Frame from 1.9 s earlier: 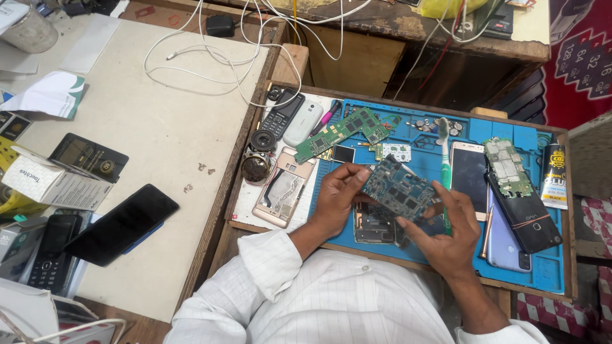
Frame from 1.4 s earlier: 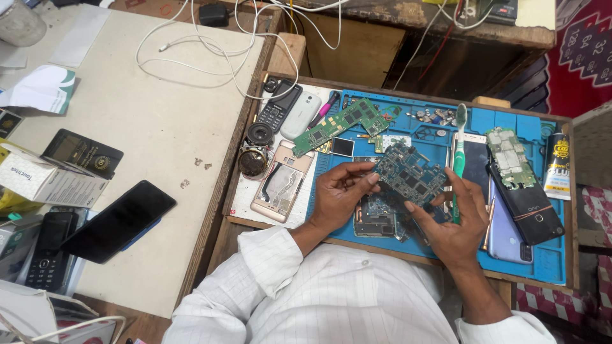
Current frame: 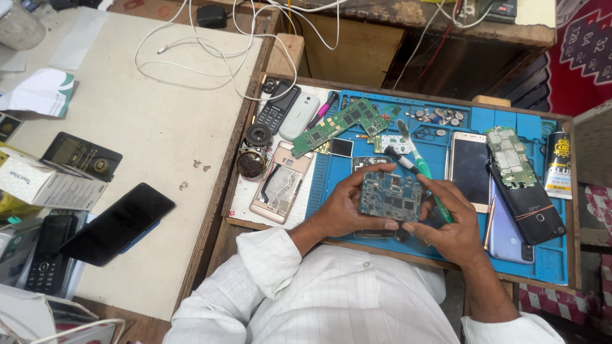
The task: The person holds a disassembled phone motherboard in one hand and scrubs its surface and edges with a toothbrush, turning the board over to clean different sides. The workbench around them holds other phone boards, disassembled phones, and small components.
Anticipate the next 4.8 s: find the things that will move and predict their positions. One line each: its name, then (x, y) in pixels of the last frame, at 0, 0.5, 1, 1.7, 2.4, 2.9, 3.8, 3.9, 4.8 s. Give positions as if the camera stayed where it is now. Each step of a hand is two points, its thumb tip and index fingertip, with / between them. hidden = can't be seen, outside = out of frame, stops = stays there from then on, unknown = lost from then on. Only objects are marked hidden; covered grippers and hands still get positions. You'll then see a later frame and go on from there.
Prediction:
blue phone motherboard: (391, 196) (366, 180) (363, 151) (364, 147) (376, 143) (373, 137) (357, 141) (355, 140) (350, 134)
green and white toothbrush: (424, 171) (413, 182) (413, 160) (392, 172) (385, 176) (388, 173) (406, 158) (392, 168) (407, 161)
left hand: (391, 229)/(393, 169) (378, 198)/(362, 160) (374, 175)/(357, 136) (376, 171)/(357, 129) (384, 169)/(374, 125) (385, 160)/(365, 120) (375, 158)/(349, 123) (375, 159)/(347, 123) (365, 153)/(343, 118)
right hand: (406, 228)/(420, 179) (417, 200)/(418, 183) (420, 183)/(416, 169) (407, 189)/(404, 170) (405, 189)/(399, 172) (403, 187)/(398, 169) (415, 175)/(413, 159) (406, 183)/(405, 165) (418, 180)/(418, 165)

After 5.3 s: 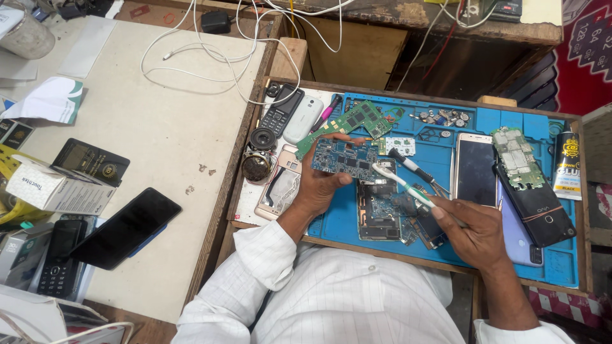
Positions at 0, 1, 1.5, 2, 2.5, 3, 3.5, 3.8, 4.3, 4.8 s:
blue phone motherboard: (345, 159) (368, 182) (371, 172) (367, 168) (365, 173) (354, 160) (352, 155) (350, 156) (359, 167) (366, 175)
green and white toothbrush: (418, 196) (390, 208) (386, 206) (388, 197) (419, 179) (416, 180) (391, 197) (392, 195) (386, 203) (392, 195)
left hand: (350, 181)/(346, 140) (374, 214)/(376, 161) (379, 200)/(371, 150) (377, 194)/(362, 146) (377, 196)/(360, 150) (372, 182)/(346, 139) (371, 177)/(341, 138) (370, 178)/(340, 138) (375, 190)/(350, 146) (377, 199)/(358, 153)
right hand: (436, 210)/(431, 194) (406, 223)/(402, 206) (405, 220)/(401, 204) (404, 213)/(402, 195) (426, 196)/(426, 180) (426, 198)/(427, 183) (406, 211)/(405, 198) (407, 210)/(406, 196) (399, 217)/(398, 204) (405, 210)/(404, 194)

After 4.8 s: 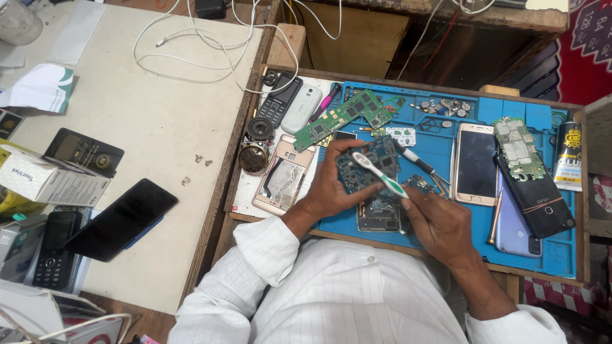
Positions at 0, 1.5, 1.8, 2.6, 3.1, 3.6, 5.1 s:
blue phone motherboard: (368, 165) (363, 160) (368, 164) (358, 161) (352, 155) (344, 148) (364, 170)
green and white toothbrush: (394, 186) (406, 295) (377, 193) (419, 163) (418, 171) (415, 175) (378, 201)
left hand: (379, 190)/(360, 143) (374, 181)/(353, 135) (375, 192)/(358, 142) (371, 187)/(351, 138) (367, 179)/(344, 131) (361, 170)/(336, 125) (367, 203)/(360, 150)
right hand: (407, 202)/(406, 185) (393, 314)/(387, 309) (391, 209)/(387, 186) (430, 182)/(430, 160) (429, 189)/(428, 167) (425, 192)/(425, 167) (399, 213)/(390, 195)

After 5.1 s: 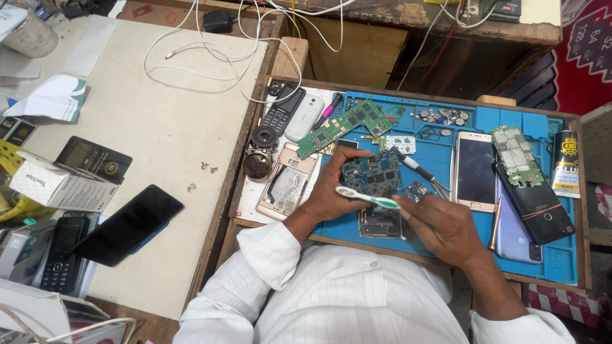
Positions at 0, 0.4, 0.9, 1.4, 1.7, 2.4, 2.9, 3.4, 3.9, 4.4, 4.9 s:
blue phone motherboard: (372, 174) (372, 174) (374, 177) (368, 168) (368, 170) (357, 159) (352, 153) (363, 162) (375, 174) (376, 175) (369, 169)
green and white toothbrush: (385, 203) (387, 197) (392, 192) (399, 188) (418, 175) (418, 177) (407, 187) (392, 198) (389, 197) (394, 188) (423, 169)
left hand: (375, 205)/(368, 155) (376, 201)/(368, 153) (379, 203)/(372, 155) (380, 194)/(362, 146) (379, 193)/(363, 146) (372, 180)/(350, 138) (369, 174)/(343, 133) (378, 186)/(353, 141) (381, 201)/(370, 153) (383, 201)/(373, 152) (381, 193)/(364, 146)
right hand: (406, 215)/(397, 197) (405, 212)/(398, 192) (406, 207)/(402, 190) (414, 201)/(410, 184) (430, 191)/(428, 175) (430, 192)/(429, 174) (421, 203)/(418, 184) (408, 213)/(403, 194) (404, 210)/(400, 192) (407, 203)/(405, 185) (434, 185)/(433, 168)

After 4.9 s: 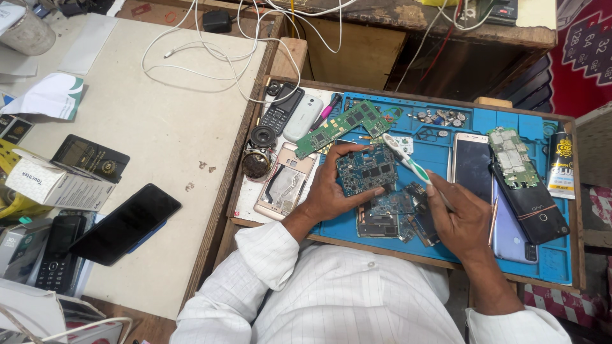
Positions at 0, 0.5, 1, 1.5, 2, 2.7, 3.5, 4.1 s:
blue phone motherboard: (366, 171) (356, 159) (350, 153) (354, 158) (370, 173) (364, 163) (352, 157) (349, 156)
green and white toothbrush: (420, 172) (415, 174) (401, 183) (388, 198) (385, 197) (383, 195) (414, 174) (401, 183)
left hand: (378, 195)/(362, 148) (373, 180)/(348, 139) (368, 173)/(339, 136) (373, 178)/(344, 138) (378, 200)/(364, 151) (375, 188)/(357, 142) (370, 178)/(342, 138) (369, 178)/(342, 136)
right hand: (430, 188)/(429, 171) (426, 189)/(426, 172) (414, 199)/(412, 181) (402, 211)/(398, 195) (397, 210)/(394, 193) (396, 208)/(393, 191) (424, 190)/(423, 172) (413, 199)/(413, 178)

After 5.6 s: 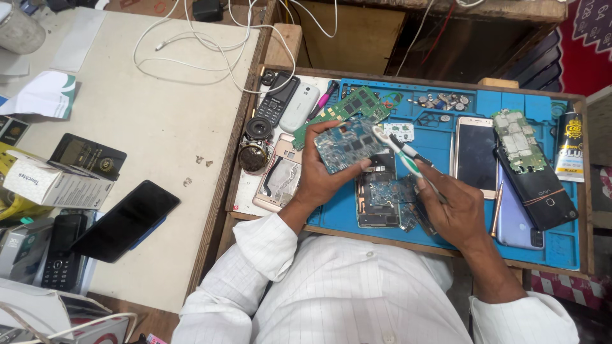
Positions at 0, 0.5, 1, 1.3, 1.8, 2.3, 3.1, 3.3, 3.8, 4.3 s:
blue phone motherboard: (348, 144) (346, 144) (348, 145) (348, 145) (368, 164) (358, 151) (360, 157) (346, 143) (358, 153) (370, 166)
green and white toothbrush: (411, 165) (389, 184) (408, 167) (383, 186) (386, 181) (407, 163) (412, 163) (409, 164) (408, 164) (396, 174)
left hand: (365, 165)/(339, 125) (367, 163)/(335, 123) (365, 164)/(336, 125) (370, 166)/(338, 126) (376, 190)/(364, 142) (371, 175)/(349, 131) (372, 181)/(353, 134) (364, 164)/(338, 124) (371, 180)/(353, 133) (376, 192)/(368, 142)
right hand: (421, 182)/(420, 160) (403, 198)/(397, 177) (420, 183)/(417, 163) (398, 200)/(391, 179) (398, 195)/(395, 176) (417, 180)/(417, 159) (420, 179)/(420, 157) (417, 181)/(418, 160) (417, 182)/(417, 160) (407, 189)/(404, 169)

